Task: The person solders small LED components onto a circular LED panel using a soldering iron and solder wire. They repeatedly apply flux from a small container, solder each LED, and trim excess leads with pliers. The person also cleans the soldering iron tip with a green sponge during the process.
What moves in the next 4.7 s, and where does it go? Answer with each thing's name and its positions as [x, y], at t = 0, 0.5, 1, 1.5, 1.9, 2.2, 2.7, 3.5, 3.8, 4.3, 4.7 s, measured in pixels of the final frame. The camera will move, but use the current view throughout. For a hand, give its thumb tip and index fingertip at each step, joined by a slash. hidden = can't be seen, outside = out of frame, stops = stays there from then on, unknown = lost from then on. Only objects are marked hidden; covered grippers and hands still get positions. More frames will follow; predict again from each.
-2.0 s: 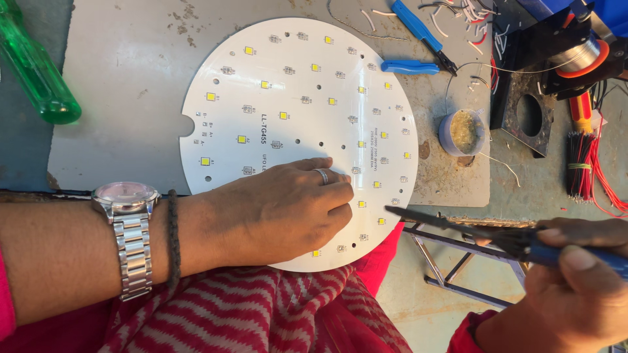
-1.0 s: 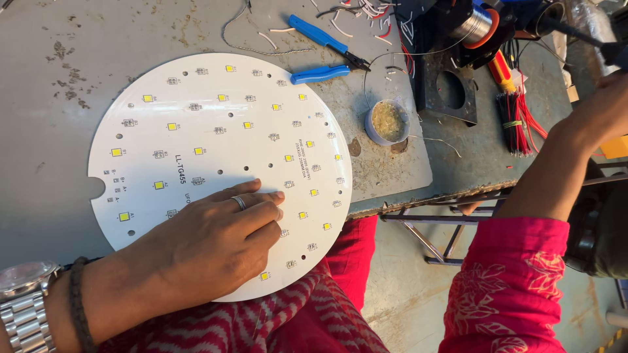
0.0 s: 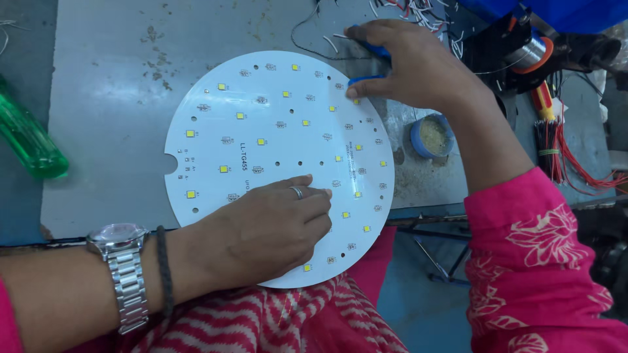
blue-handled cutting pliers: [371, 61] [507, 167] [380, 241] [373, 240] [386, 237] [499, 202] [496, 154] [513, 174] stops
small blue flux cup: [433, 136] [433, 136] [433, 136] [433, 136] [433, 136] [433, 136] [433, 136] [433, 136] [431, 136] [415, 218] [409, 223]
left hand: [304, 246]/[310, 232] [308, 249]/[309, 231] [313, 244]/[311, 235] [313, 245]/[311, 236] [310, 243]/[308, 236] [308, 242]/[309, 229] [303, 226]/[307, 207] [364, 204]/[363, 196] [379, 173]/[377, 164] [375, 225]/[375, 215] [360, 237]/[355, 232]
right hand: [355, 96]/[354, 29] [561, 164]/[559, 114] [445, 278]/[452, 195] [448, 305]/[450, 196] [495, 326]/[485, 192] [570, 244]/[582, 153] [451, 163]/[525, 124] [432, 172]/[511, 117] [397, 159]/[477, 98] [364, 230]/[492, 218] [358, 239]/[476, 219]

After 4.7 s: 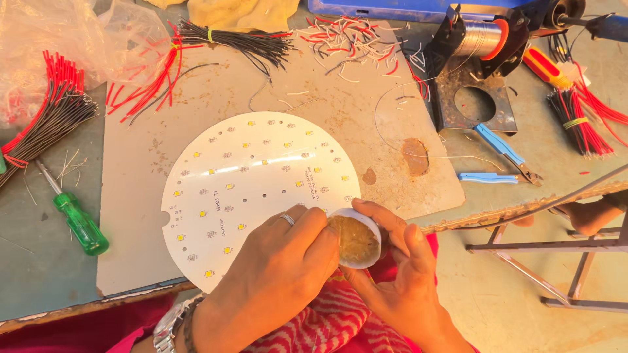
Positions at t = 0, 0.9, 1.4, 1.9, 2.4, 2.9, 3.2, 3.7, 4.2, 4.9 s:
blue-handled soldering iron: [601, 26] [601, 26] [601, 26] [601, 26] [601, 26] [601, 26] [601, 26] [596, 32] [538, 119] [439, 266]
small blue flux cup: [353, 239] [366, 236] [370, 239] [381, 233] [368, 239] [387, 225] [407, 160] [402, 157] stops
left hand: [327, 261]/[317, 257] [319, 241]/[317, 242] [320, 237]/[319, 244] [321, 241]/[318, 240] [324, 246]/[321, 244] [326, 251]/[323, 248] [320, 250]/[316, 243] [284, 288]/[282, 275] [311, 272]/[301, 269] [322, 267]/[315, 266]
right hand: [342, 263]/[410, 223] [350, 261]/[437, 216] [354, 264]/[447, 213] [366, 259]/[458, 205] [353, 268]/[444, 199] [371, 250]/[468, 182] [387, 187]/[460, 122] [611, 46]/outside outside [527, 248]/[518, 245]

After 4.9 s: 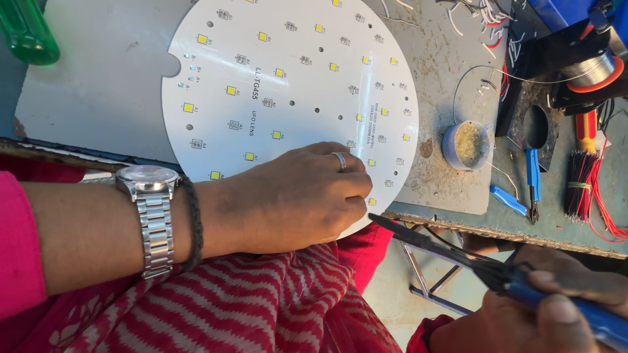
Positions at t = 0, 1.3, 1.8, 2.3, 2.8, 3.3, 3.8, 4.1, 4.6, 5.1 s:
blue-handled soldering iron: [520, 284] [492, 279] [499, 282] [497, 281] [492, 278] [484, 273] [517, 273] [520, 275] [506, 276] [496, 273]
left hand: [341, 221]/[332, 217] [334, 221]/[333, 216] [334, 226]/[335, 216] [331, 231]/[333, 216] [333, 233]/[333, 213] [334, 232]/[337, 218] [337, 225]/[344, 211] [330, 223]/[327, 209] [343, 224]/[359, 172] [333, 215]/[359, 157]
right hand: [558, 286]/[541, 278] [513, 281]/[517, 271] [522, 286]/[527, 282] [515, 286]/[519, 276] [504, 283]/[511, 272] [493, 274]/[506, 264] [519, 271]/[519, 263] [524, 275]/[526, 268] [508, 269]/[513, 257] [491, 257]/[556, 261]

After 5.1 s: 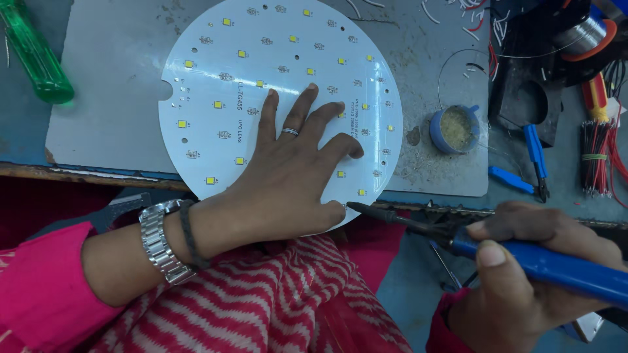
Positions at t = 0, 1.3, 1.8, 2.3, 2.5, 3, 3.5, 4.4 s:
blue-handled soldering iron: [466, 243] [607, 313] [581, 279] [556, 245] [551, 291] [496, 286] [487, 285] [463, 227]
green-handled screwdriver: [37, 59] [37, 59] [31, 53] [24, 47] hidden [457, 157] [461, 173] [428, 170]
left hand: [329, 210]/[349, 152] [328, 168]/[347, 118] outside [24, 31]/[37, 1] outside [442, 193]/[353, 212] [524, 197]/[402, 200] [503, 176]/[475, 185]
right hand: [483, 234]/[549, 232] outside/[612, 317] unknown

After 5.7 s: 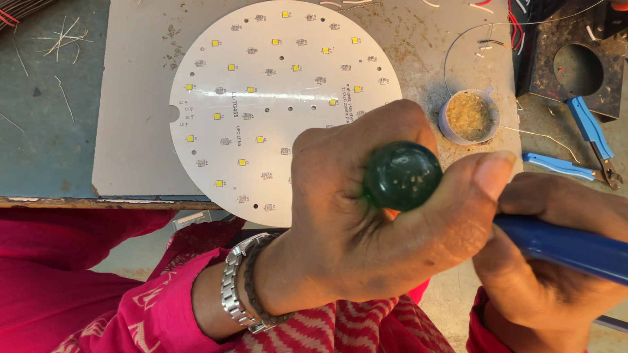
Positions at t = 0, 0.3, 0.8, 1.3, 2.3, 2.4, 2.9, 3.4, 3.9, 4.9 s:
blue-handled soldering iron: [510, 232] [512, 233] [524, 232] outside hidden hidden hidden hidden hidden hidden
blue-handled cutting pliers: [581, 150] [581, 150] [581, 150] [581, 150] [573, 144] [598, 138] [533, 173] [432, 227] hidden [569, 209]
green-handled screwdriver: [402, 176] [405, 178] [400, 181] [274, 180] [49, 179] [57, 168] [304, 24] outside [320, 94] [278, 74]
left hand: [457, 196]/[500, 194] [469, 193]/[504, 198] [480, 192]/[465, 200] [158, 69]/[150, 123] [153, 143]/[134, 159] [155, 144]/[136, 159] [380, 137]/[334, 122] [341, 140]/[306, 117] [370, 140]/[333, 107] [292, 99]/[270, 56]
right hand: [480, 214]/[493, 206] [478, 214]/[496, 203] [503, 219]/[512, 211] outside [541, 161]/[604, 109] [580, 163]/outside [626, 332]/outside [502, 219]/[500, 144] [462, 264]/[462, 186] outside

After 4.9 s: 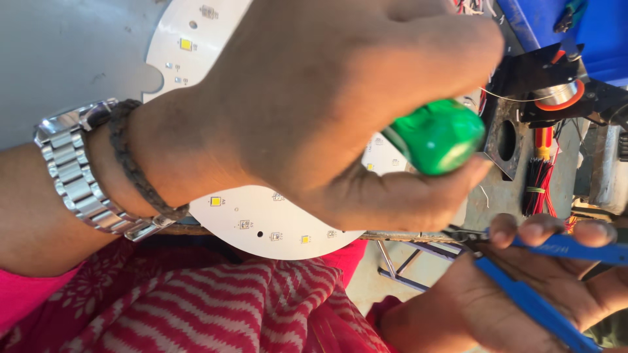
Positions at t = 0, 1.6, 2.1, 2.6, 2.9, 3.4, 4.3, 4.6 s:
blue-handled cutting pliers: [535, 270] [516, 197] [516, 197] hidden hidden hidden hidden hidden
green-handled screwdriver: [437, 135] hidden [159, 15] outside outside outside stops
right hand: outside/[608, 259] [411, 267]/[413, 253] [396, 267]/[389, 270] [372, 271]/[380, 267] [361, 258]/[370, 253] [324, 269]/[329, 260] [269, 296]/[277, 287] [259, 299]/[271, 292]

